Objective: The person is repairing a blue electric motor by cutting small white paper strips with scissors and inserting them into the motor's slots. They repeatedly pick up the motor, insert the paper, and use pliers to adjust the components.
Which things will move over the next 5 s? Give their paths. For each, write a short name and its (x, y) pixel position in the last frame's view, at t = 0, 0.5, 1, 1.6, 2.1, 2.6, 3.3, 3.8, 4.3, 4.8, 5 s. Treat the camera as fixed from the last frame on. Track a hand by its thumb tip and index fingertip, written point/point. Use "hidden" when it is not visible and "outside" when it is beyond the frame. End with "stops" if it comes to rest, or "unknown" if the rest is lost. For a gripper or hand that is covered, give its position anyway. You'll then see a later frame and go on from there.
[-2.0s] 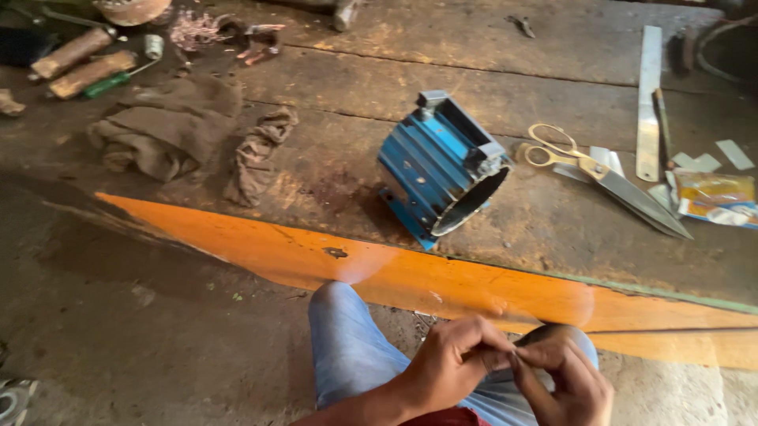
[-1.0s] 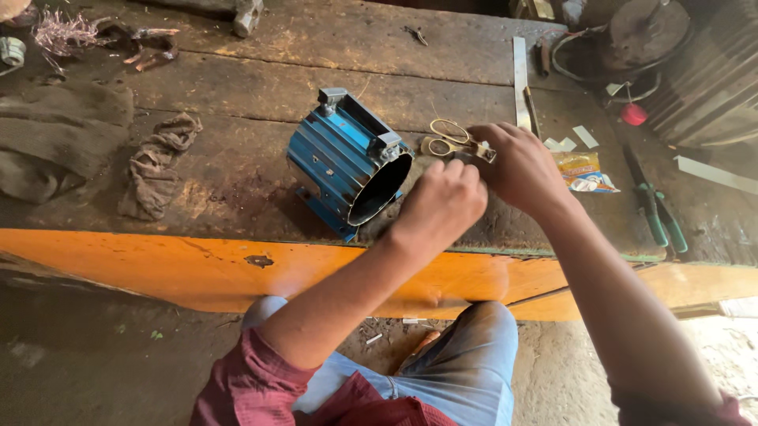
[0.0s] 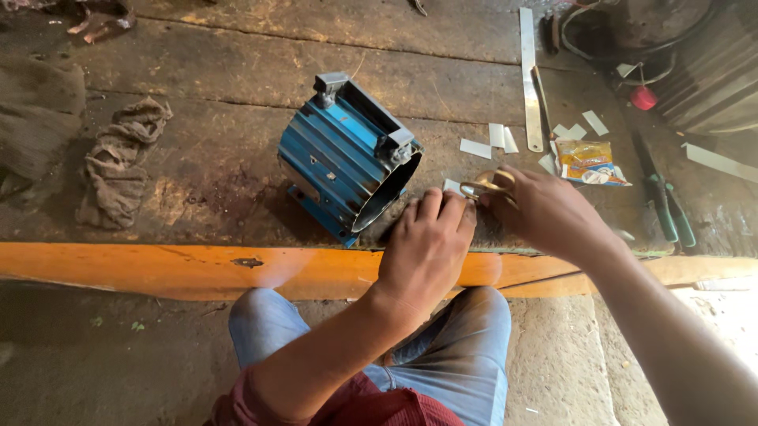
brass-handled scissors: (495, 186) (514, 158) (566, 270) (554, 193) (499, 171) (500, 190) (538, 158) stops
small white paper strip: (454, 187) (472, 214) (497, 248) (477, 209) (465, 185) (462, 182) (430, 210) (401, 238) hidden hidden hidden
left hand: (456, 230)/(460, 209) (471, 206)/(481, 198) (499, 272)/(483, 250) (455, 176)/(458, 174) (477, 226)/(470, 214) (469, 221)/(470, 209) (455, 236)/(475, 223) (375, 249)/(372, 234) (374, 223)/(290, 145) stops
right hand: (489, 201)/(497, 186) (504, 171)/(515, 163) (511, 250)/(529, 235) (522, 192)/(542, 181) (494, 188)/(509, 175) (491, 199)/(506, 180) (483, 245)/(498, 219) (413, 248)/(415, 232) (393, 182)/(387, 179) (392, 173)/(398, 173) (387, 193)/(394, 177)

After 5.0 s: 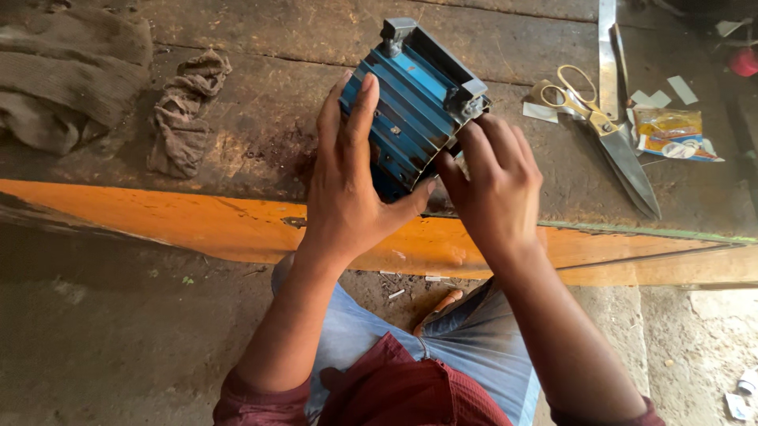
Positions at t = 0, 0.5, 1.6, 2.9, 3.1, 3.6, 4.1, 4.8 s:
small white paper strip: (540, 112) (540, 112) (540, 112) (484, 302) (483, 305) (492, 304) (486, 310) (484, 305)
left hand: (430, 180)/(366, 81) (435, 183)/(369, 90) (436, 195)/(370, 92) (493, 300)/(493, 290) (491, 302)/(492, 292) (500, 307)/(495, 298) (493, 316)/(505, 295) (490, 302)/(491, 294)
right hand: (447, 152)/(460, 134) (448, 146)/(459, 134) (457, 178)/(455, 138) (502, 317)/(507, 302) (497, 319)/(502, 305) (501, 307)/(504, 296) (493, 311)/(498, 307) (498, 316)/(501, 302)

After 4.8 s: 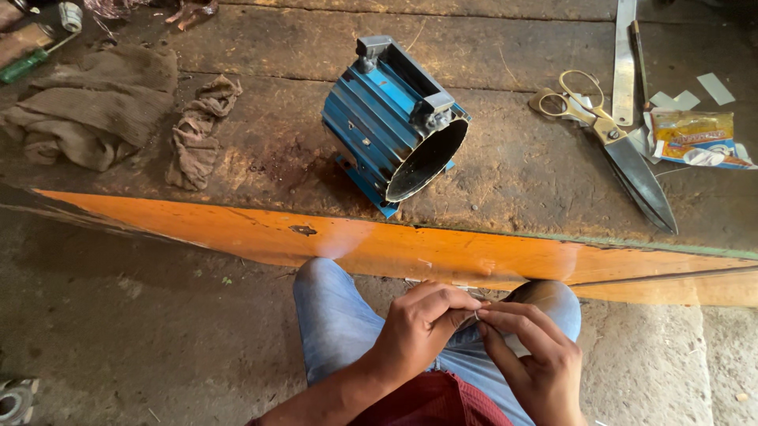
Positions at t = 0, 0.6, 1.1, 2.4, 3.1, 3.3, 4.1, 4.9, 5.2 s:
brass-handled scissors: (610, 134) (610, 134) (610, 134) (569, 166) (600, 215) (631, 233) (551, 166) (558, 133) (581, 130)
small white paper strip: (476, 315) (486, 305) hidden (515, 160) (546, 200) (542, 215) (505, 160) hidden hidden
left hand: (472, 311)/(471, 303) (479, 309)/(478, 299) (525, 278)/(518, 269) (508, 200)/(523, 178) (532, 226)/(545, 214) (539, 241)/(520, 215) (511, 202)/(516, 186) (515, 185)/(522, 179) (504, 174)/(509, 169)
right hand: (483, 327)/(486, 313) (490, 314)/(494, 306) (541, 283)/(545, 272) (549, 184)/(565, 165) (562, 206)/(549, 196) (567, 217)/(574, 209) (553, 183)/(576, 174) (555, 149)/(568, 137) (568, 155)/(586, 130)

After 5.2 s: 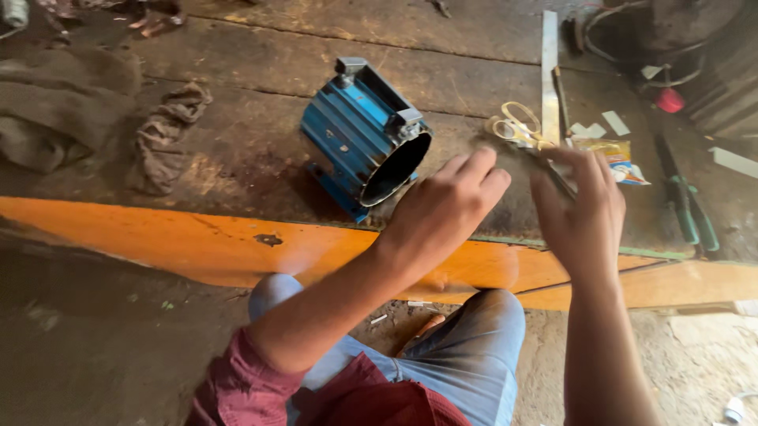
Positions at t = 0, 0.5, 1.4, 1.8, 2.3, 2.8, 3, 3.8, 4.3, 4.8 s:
blue electric motor housing: (365, 137) (365, 137) (365, 137) (375, 131) (372, 131) (374, 128) (375, 126) (382, 127) stops
left hand: (482, 188)/(488, 184) (423, 245)/(419, 240) (372, 204)/(371, 198) (385, 211)/(321, 101) (382, 203)/(321, 104) (384, 202)/(328, 105) (384, 201)/(327, 105) (384, 210)/(366, 178) (402, 203)/(386, 203) (409, 215)/(394, 206)
right hand: (534, 173)/(549, 151) (434, 245)/(436, 232) (422, 220)/(426, 199) (404, 176)/(406, 166) (398, 176)/(397, 155) (405, 163)/(416, 162) (401, 172)/(406, 155) (419, 212)/(427, 200) (414, 230)/(416, 210) (420, 227)/(424, 206)

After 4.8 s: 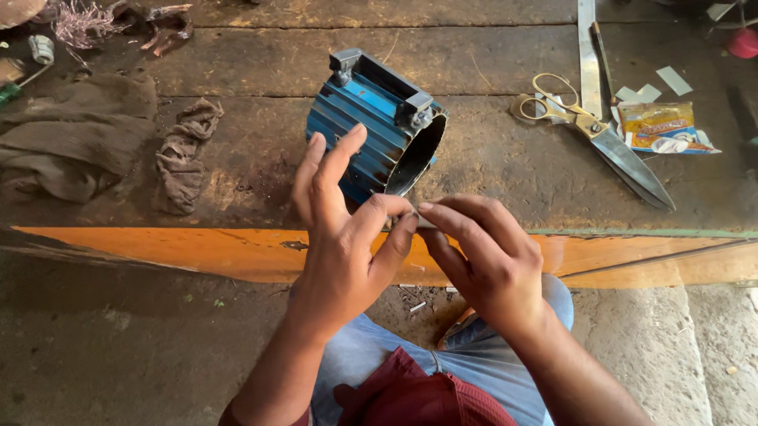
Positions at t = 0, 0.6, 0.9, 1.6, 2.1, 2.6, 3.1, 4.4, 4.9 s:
left hand: (414, 218)/(400, 208) (391, 176)/(368, 94) (391, 171)/(368, 96) (392, 174)/(370, 99) (393, 176)/(369, 100) (392, 176)/(371, 101) (284, 85)/(303, 96) (338, 114)/(349, 125) (349, 117)/(359, 123)
right hand: (429, 229)/(430, 207) (407, 160)/(407, 148) (404, 159)/(412, 147) (406, 163)/(420, 151) (413, 176)/(418, 160) (405, 170)/(413, 162) (423, 196)/(410, 148) (462, 204)/(459, 175) (671, 127)/(671, 115)

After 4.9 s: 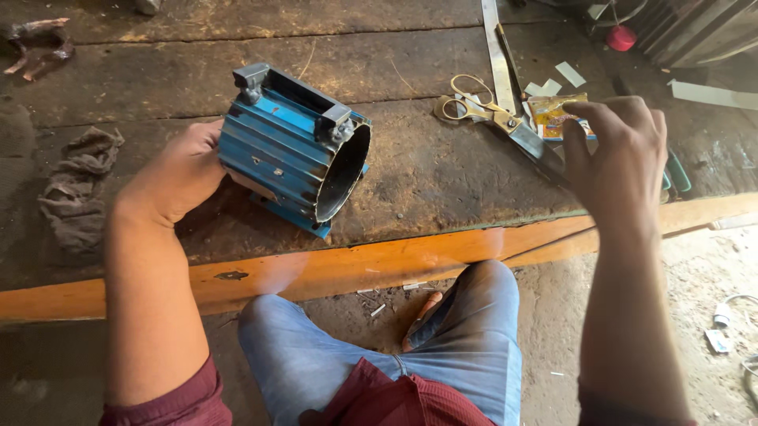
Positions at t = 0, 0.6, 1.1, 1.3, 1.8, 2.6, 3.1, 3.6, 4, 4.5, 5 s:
brass-handled scissors: (509, 124) (520, 100) (524, 117) stops
small white paper strip: hidden (481, 102) (480, 223) (425, 322) (411, 336) (414, 336) (415, 329) (417, 322) (413, 338) hidden hidden
left hand: (256, 141)/(271, 145) (259, 138)/(277, 146) (279, 261)/(284, 270) (428, 339)/(424, 311) (408, 332)/(406, 323) (411, 325)/(407, 319) (416, 339)/(407, 328) (414, 338)/(406, 330) (407, 334)/(406, 325) (422, 339)/(417, 329) (445, 333)/(441, 323)
right hand: (568, 122)/(567, 111) (493, 129)/(499, 107) (500, 239)/(496, 236) (448, 316)/(444, 307) (422, 346)/(421, 330) (421, 329)/(427, 320) (426, 337)/(426, 327) (431, 321)/(432, 310) (426, 339)/(424, 326) (430, 329)/(435, 323) (462, 329)/(466, 319)

